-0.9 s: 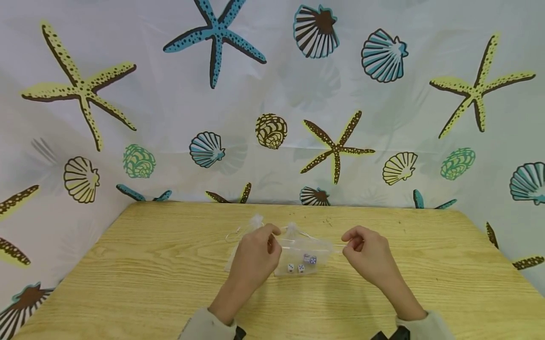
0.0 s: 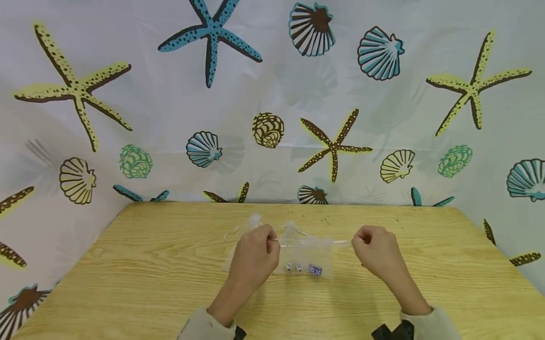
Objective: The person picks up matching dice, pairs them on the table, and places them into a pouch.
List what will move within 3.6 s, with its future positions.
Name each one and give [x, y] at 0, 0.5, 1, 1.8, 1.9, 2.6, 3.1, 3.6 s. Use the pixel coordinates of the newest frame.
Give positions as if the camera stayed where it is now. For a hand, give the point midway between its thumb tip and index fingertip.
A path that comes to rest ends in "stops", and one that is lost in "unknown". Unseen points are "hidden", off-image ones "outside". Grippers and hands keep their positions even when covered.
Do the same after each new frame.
sheer white drawstring pouch with blue dice: [317, 259] [316, 257] [317, 256] [321, 262] [326, 263] [341, 258] [340, 254] [337, 247]
left hand: [260, 235] [256, 236] [256, 234] [264, 232] [266, 232] [280, 225] [287, 222] [283, 217]
right hand: [333, 236] [332, 232] [335, 231] [341, 241] [347, 240] [365, 232] [365, 222] [351, 215]

